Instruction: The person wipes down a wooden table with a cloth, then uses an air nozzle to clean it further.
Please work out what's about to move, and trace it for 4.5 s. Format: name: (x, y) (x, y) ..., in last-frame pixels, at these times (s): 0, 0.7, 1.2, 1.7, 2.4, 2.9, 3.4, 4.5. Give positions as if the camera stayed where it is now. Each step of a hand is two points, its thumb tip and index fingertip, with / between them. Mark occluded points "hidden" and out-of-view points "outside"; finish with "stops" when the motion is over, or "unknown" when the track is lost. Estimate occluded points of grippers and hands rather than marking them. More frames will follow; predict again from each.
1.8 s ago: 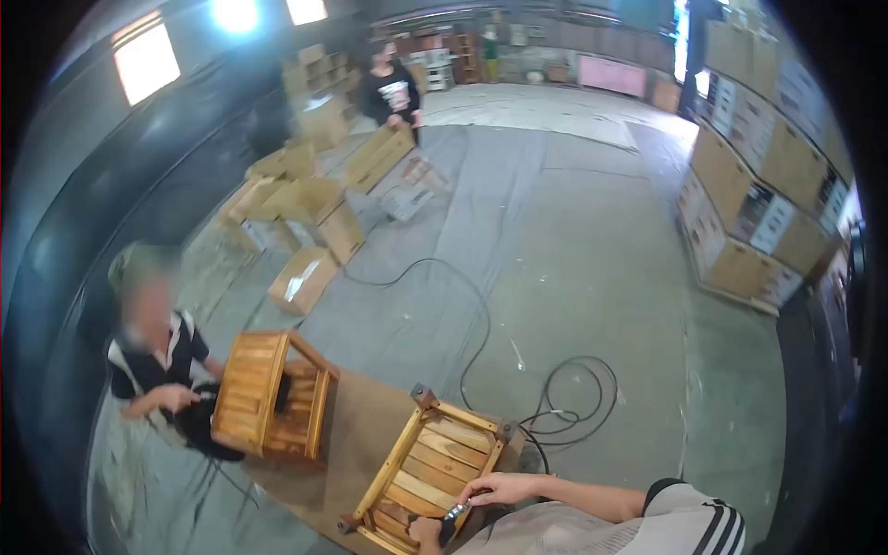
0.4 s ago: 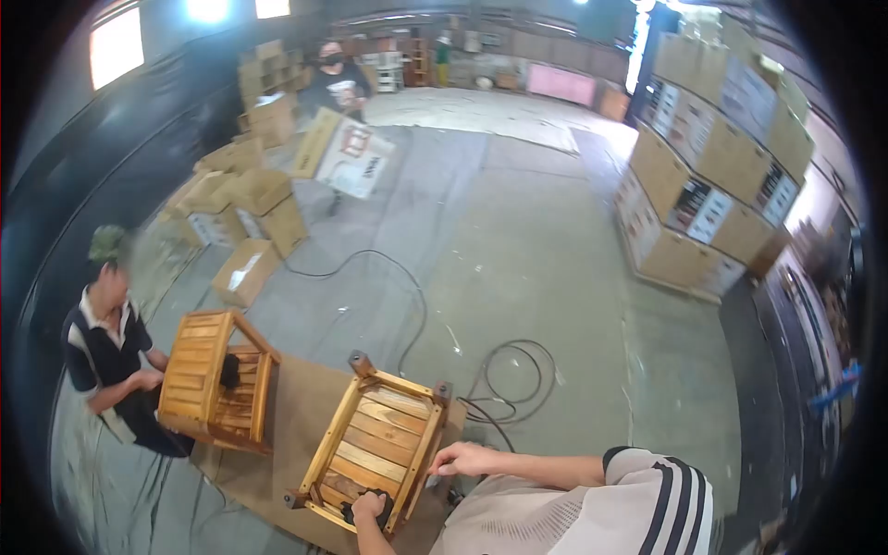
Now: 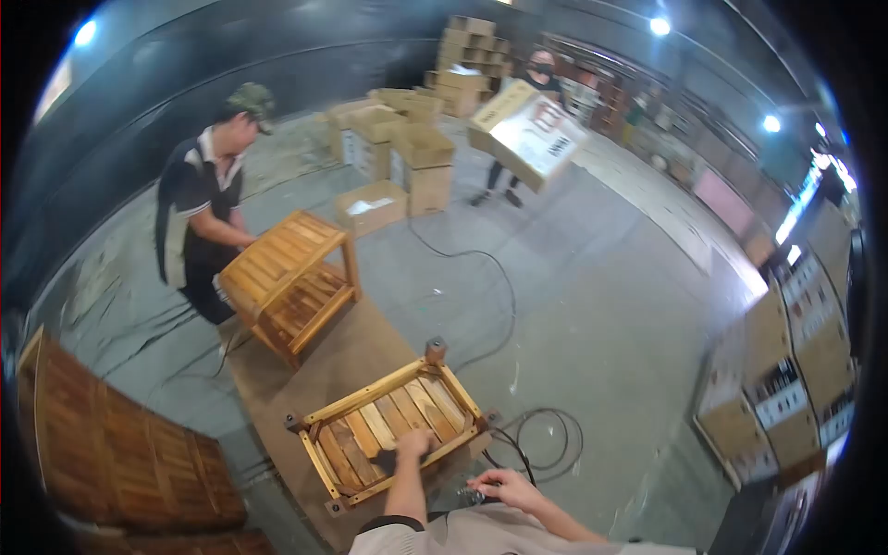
black cloth: (393, 455) (402, 492) (342, 528) (352, 509) (356, 510) (353, 511) (357, 510) (364, 518)
metal air nozzle with hose: (475, 493) (509, 447) (439, 491) (415, 493) hidden hidden hidden (452, 456)
left hand: (433, 433)/(422, 438) (388, 476)/(387, 494) (317, 529)/(323, 526) (343, 513)/(343, 510) (347, 512)/(345, 510) (342, 510)/(340, 509) (352, 513)/(343, 511) (361, 529)/(352, 524)
right hand: (480, 490)/(476, 490) (504, 428)/(502, 427) (436, 482)/(434, 480) (428, 492)/(420, 495) (404, 519)/(401, 517) (408, 526)/(406, 523) (410, 529)/(410, 527) (454, 453)/(454, 449)

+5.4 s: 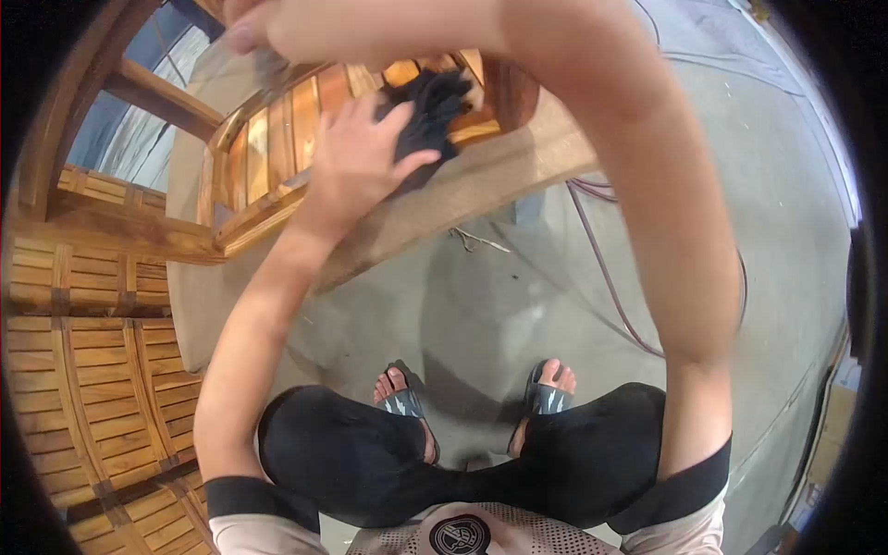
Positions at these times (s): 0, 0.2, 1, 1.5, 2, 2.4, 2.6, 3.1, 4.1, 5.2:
black cloth: (423, 118) (261, 210) (225, 215) (307, 144) (421, 72) (286, 107) (261, 109) (272, 107) (358, 108) (202, 175)
metal air nozzle with hose: (263, 68) (214, 73) (266, 71) (214, 76) (264, 43) outside (313, 2) (200, 100) (204, 212) (128, 214)
left hand: (430, 158)/(407, 109) (262, 229)/(250, 198) (217, 220)/(211, 204) (305, 88)/(288, 97) (422, 92)/(408, 82) (276, 115)/(266, 109) (255, 121)/(254, 121) (272, 110)/(268, 108) (356, 132)/(342, 115) (243, 168)/(237, 167)
right hand: (285, 0)/(322, 20) (246, 15)/(265, 36) (275, 42)/(279, 40) (219, 52)/(224, 51) (272, 28)/(270, 18) outside outside (222, 102)/(225, 84) (207, 196)/(207, 190) (151, 214)/(151, 202)

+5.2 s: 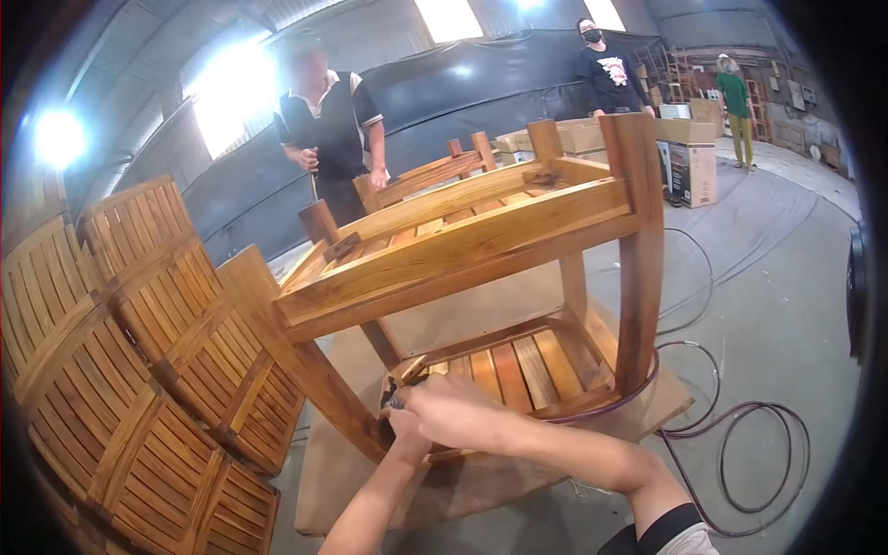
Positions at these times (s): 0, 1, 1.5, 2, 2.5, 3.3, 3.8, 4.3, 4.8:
black cloth: (394, 394) (472, 376) (505, 389) (522, 398) (426, 409) (431, 431) (441, 427) (548, 380) (552, 384)
left hand: (432, 403)/(424, 400) (438, 404)/(430, 400) (479, 405)/(470, 403) (483, 414)/(478, 412) (423, 418)/(415, 414) (424, 419)/(419, 418) (432, 419)/(422, 417) (549, 371)/(539, 356) (613, 379)/(606, 369)
right hand: (426, 413)/(418, 404) (464, 430)/(468, 420) (449, 423)/(450, 417) (446, 436)/(468, 424) (452, 422)/(470, 415) (486, 435)/(488, 425) (488, 431)/(487, 426) (498, 477)/(487, 467) (475, 482)/(470, 472)

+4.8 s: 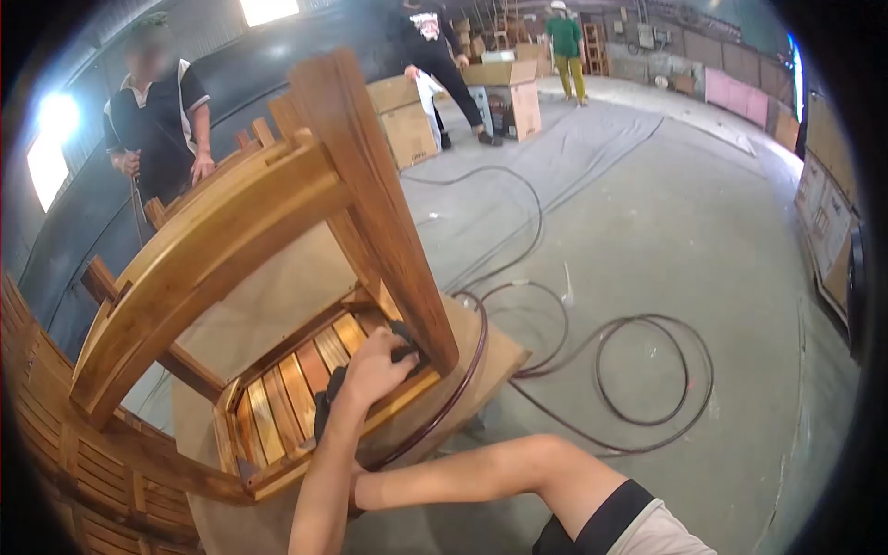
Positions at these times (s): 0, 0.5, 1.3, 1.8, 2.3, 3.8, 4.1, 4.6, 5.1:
wooden slatted table: (271, 312) (271, 312) (271, 312) (271, 312) (271, 312) (271, 312) (271, 312) (286, 360) (289, 366)
black cloth: (347, 382) (334, 402) (339, 399) (336, 403) (371, 382) (257, 478) (198, 537) (229, 472) (207, 476)
left hand: (413, 358)/(405, 347) (414, 363)/(402, 349) (411, 357)/(403, 345) (397, 342)/(392, 333) (413, 367)/(403, 364) (273, 515)/(272, 508) (177, 544)/(175, 532) (199, 483)/(206, 470) (157, 469)/(166, 470)
right hand: (327, 494)/(319, 485) (322, 489)/(327, 479) (327, 476)/(329, 473) (326, 479)/(334, 478) (327, 492)/(333, 487) (392, 457)/(407, 453) (406, 385)/(414, 332) (413, 313)/(425, 255) (226, 377)/(231, 368)

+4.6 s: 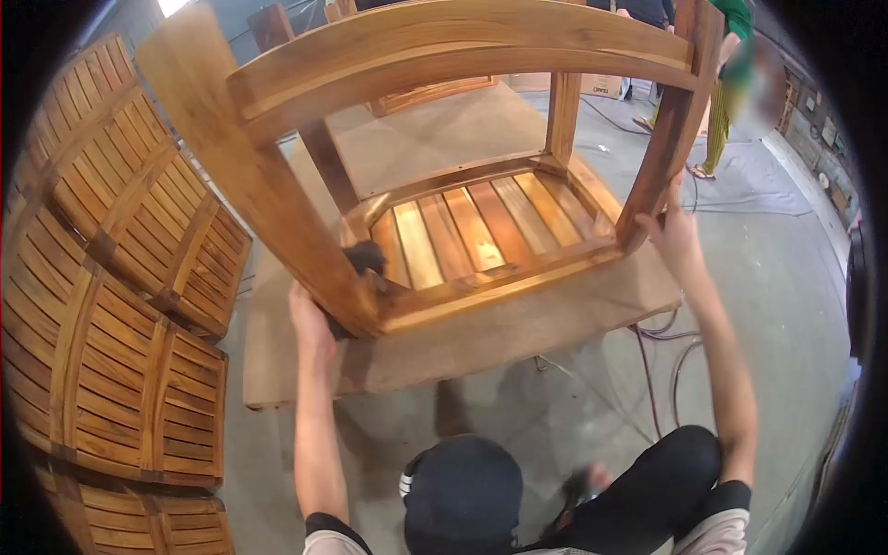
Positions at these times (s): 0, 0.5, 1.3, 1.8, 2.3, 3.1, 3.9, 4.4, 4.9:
wooden slatted table: (465, 187) (465, 194) (454, 218) stops
black cloth: (355, 271) (299, 271) (306, 281) (303, 278) (331, 286) (335, 283) (313, 298) (306, 297) (332, 279)
metal air nozzle with hose: hidden hidden (323, 226) (330, 224) (325, 211) (332, 223) (356, 217) (345, 224) (358, 221)
left hand: (308, 271)/(323, 259) (240, 245)/(247, 250) (261, 230)/(268, 236) (272, 227)/(274, 234) (338, 235)/(327, 239) (337, 231)/(320, 247) (272, 252)/(271, 253) (260, 257)/(263, 255) (338, 238)/(338, 226)
right hand: (644, 212)/(676, 174) (427, 166)/(433, 161) (331, 216)/(329, 213) (337, 210)/(335, 209) (326, 186)/(319, 183) (347, 213)/(343, 210) (374, 202)/(367, 199) (359, 213)/(351, 209) (363, 216)/(353, 210)

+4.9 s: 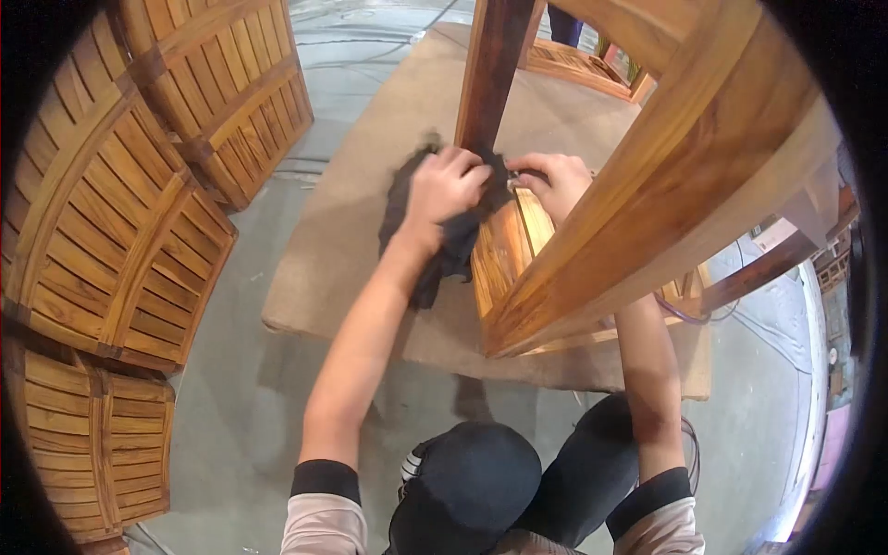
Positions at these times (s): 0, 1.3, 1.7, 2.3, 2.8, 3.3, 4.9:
black cloth: (447, 222) (436, 205) (484, 199) (534, 188) (513, 173) (525, 232) (445, 158)
left hand: (478, 181)/(485, 169) (420, 164)/(396, 162) (505, 178)/(492, 174) (553, 155)/(553, 157) (529, 194)/(513, 180) (535, 217)/(515, 219) (511, 192)/(501, 189)
right hand: (524, 177)/(514, 162) (614, 254)/(599, 239) (606, 252)/(599, 247) (618, 252)/(605, 232) (638, 262)/(632, 239) (640, 306)/(644, 294) (646, 353)/(638, 321)

